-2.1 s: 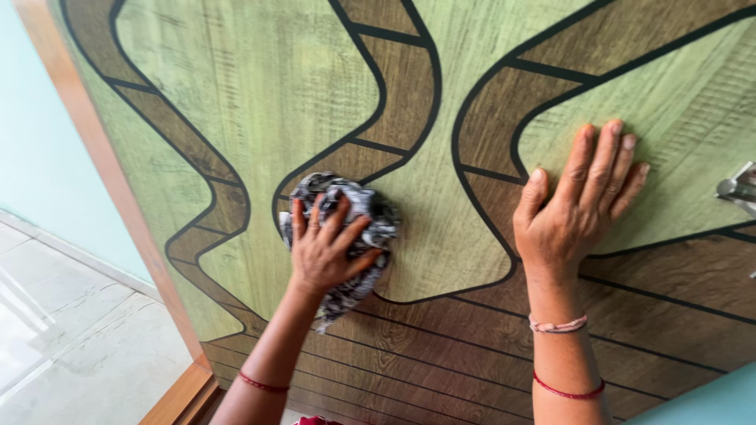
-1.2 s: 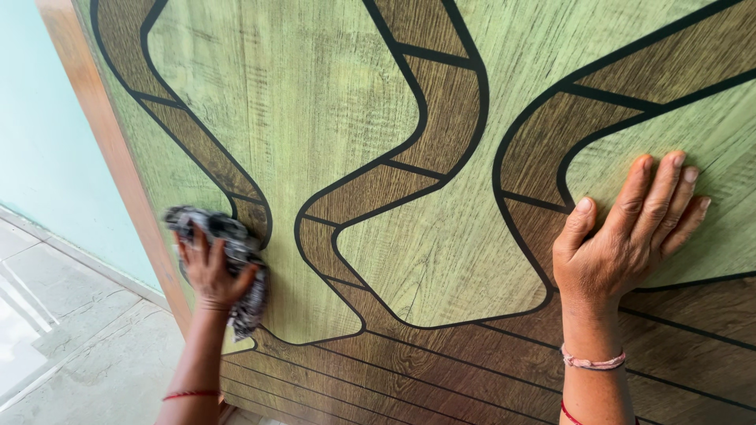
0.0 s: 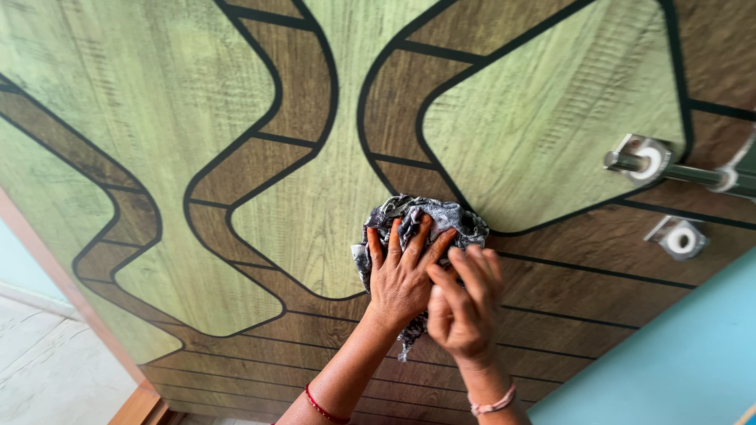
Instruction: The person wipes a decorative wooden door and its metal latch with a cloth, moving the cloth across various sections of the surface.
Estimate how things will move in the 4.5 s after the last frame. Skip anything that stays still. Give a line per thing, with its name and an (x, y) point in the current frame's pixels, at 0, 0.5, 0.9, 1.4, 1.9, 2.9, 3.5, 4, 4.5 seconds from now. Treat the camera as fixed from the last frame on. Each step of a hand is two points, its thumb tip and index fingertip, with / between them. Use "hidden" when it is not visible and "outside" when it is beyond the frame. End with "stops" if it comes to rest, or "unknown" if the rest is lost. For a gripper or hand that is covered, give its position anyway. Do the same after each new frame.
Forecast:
black and white patterned cloth: (419, 246) (436, 249) (473, 204) (560, 89) (660, 14) (749, 35) outside outside outside
left hand: (447, 262)/(448, 228) (401, 297)/(399, 262) (365, 189)/(350, 139) (372, 185)/(351, 133) stops
right hand: (433, 283)/(432, 260) (422, 275)/(413, 228) (437, 195)/(470, 147) (499, 64)/outside outside (709, 16)/outside outside outside outside

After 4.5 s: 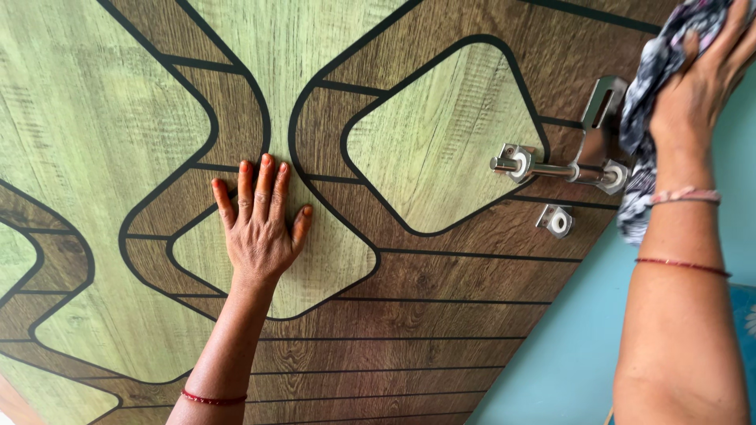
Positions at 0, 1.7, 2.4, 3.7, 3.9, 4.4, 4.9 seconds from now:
black and white patterned cloth: (664, 89) (386, 58) hidden (397, 212) (431, 220) (491, 225) (509, 227)
right hand: (692, 39)/outside (321, 33)/outside unknown

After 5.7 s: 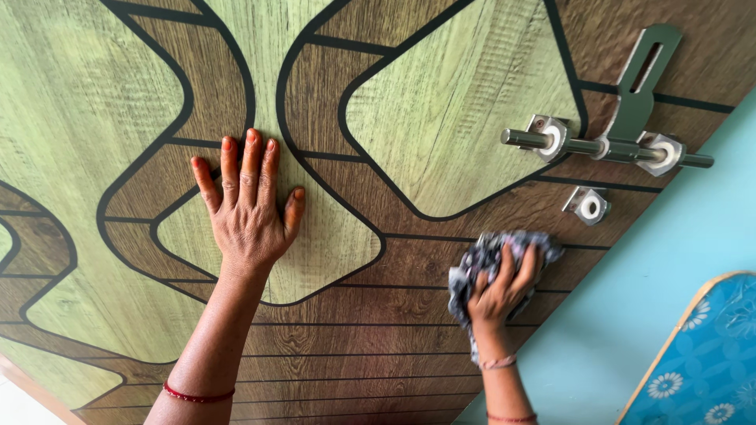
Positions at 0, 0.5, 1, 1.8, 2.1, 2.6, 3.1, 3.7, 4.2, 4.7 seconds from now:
black and white patterned cloth: (499, 274) (443, 308) (405, 178) (369, 320) (466, 228) (501, 253) (593, 238) (609, 226) (525, 322) (542, 289)
left hand: (296, 186)/(271, 140) (296, 185)/(270, 139) (298, 186)/(271, 140) (299, 189)/(273, 143) (294, 186)/(267, 139) (287, 186)/(261, 140) (281, 184)/(252, 138) (279, 188)/(251, 140) (281, 188)/(253, 142) (284, 184)/(258, 135)
right hand: (482, 274)/(507, 245) (425, 304)/(445, 277) (375, 182)/(388, 137) (349, 329)/(340, 306) (440, 229)/(460, 193) (487, 248)/(517, 215) (594, 236)/(627, 205) (615, 216)/(646, 192) (525, 319)/(550, 297) (536, 284)/(563, 257)

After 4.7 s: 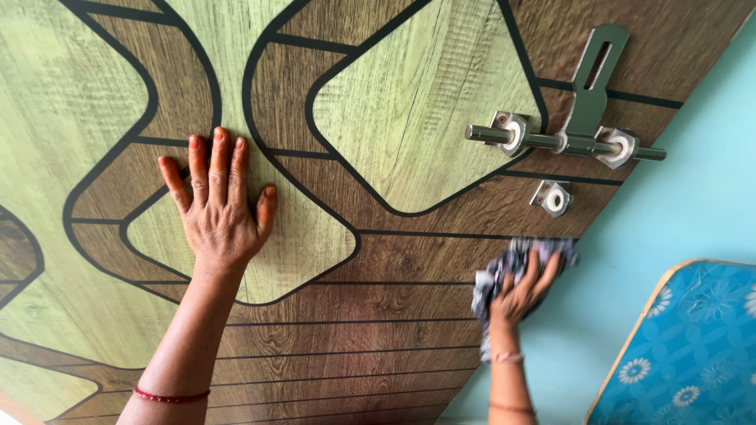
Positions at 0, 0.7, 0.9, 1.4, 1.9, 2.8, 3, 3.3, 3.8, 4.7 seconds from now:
black and white patterned cloth: (520, 279) (434, 337) (440, 324) (496, 213) (395, 327) (414, 242) (379, 307) (371, 322) (412, 179) (368, 229)
right hand: (513, 274)/(538, 247) (421, 334)/(438, 312) (429, 316)/(441, 296) (474, 208)/(498, 172) (381, 329)/(391, 303) (390, 247)/(406, 210) (358, 313)/(368, 282) (351, 324)/(353, 302) (388, 178)/(401, 131) (340, 231)/(345, 196)

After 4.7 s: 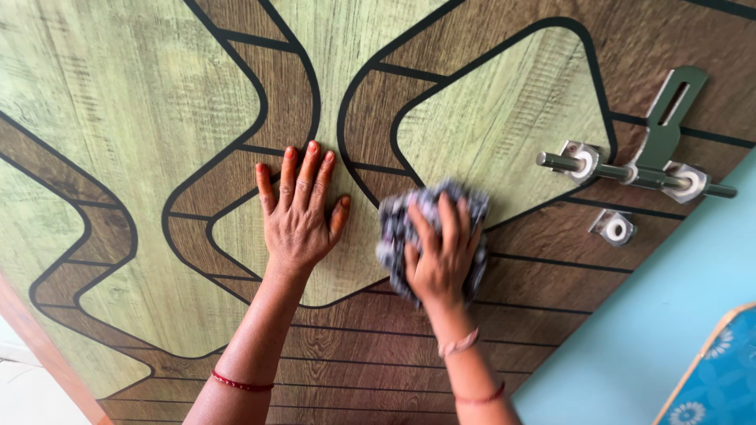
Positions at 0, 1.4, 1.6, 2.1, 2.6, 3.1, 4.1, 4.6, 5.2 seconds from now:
black and white patterned cloth: (432, 240) (415, 223) (447, 134) (398, 96) (378, 256) (452, 170) (355, 159) (357, 166) (152, 146)
left hand: (345, 194)/(328, 150) (346, 195)/(331, 153) (344, 194)/(330, 150) (340, 200)/(326, 159) (325, 222)/(319, 183) (327, 224)/(330, 190) (404, 159)/(369, 102) (416, 187)/(402, 126) (223, 132)/(161, 79)
right hand: (406, 238)/(414, 207) (390, 217)/(395, 186) (415, 126)/(428, 73) (361, 95)/(364, 32) (338, 264)/(328, 241) (417, 176)/(422, 131) (429, 141)/(419, 118) (444, 138)/(473, 92) (443, 140)/(476, 96)

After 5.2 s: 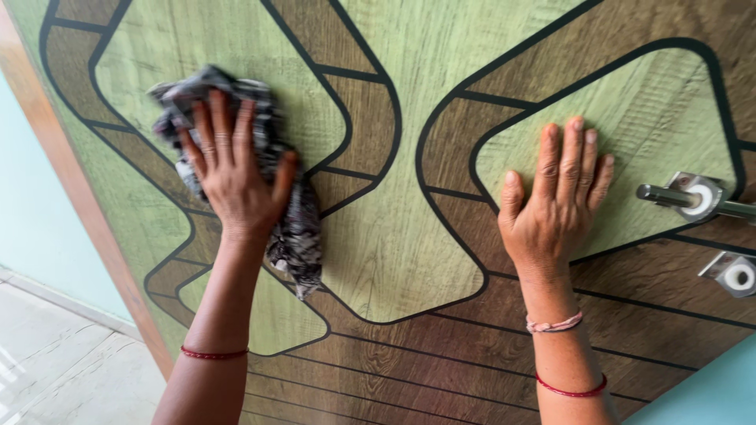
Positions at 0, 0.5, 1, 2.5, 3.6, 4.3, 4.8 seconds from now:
black and white patterned cloth: (236, 159) (423, 184) (323, 181) (394, 193) (217, 228) (411, 245) (497, 249)
left hand: (296, 150)/(250, 101) (479, 200)/(475, 144) (374, 178)/(354, 128) (452, 204)/(443, 161) (241, 202)/(207, 178) (457, 238)/(408, 198) (471, 308)/(455, 249)
right hand: (512, 170)/(555, 125) (510, 172)/(551, 129) (510, 174)/(552, 130) (500, 172)/(541, 126) (504, 170)/(546, 126) (473, 323)/(491, 292) (462, 285)/(481, 259)

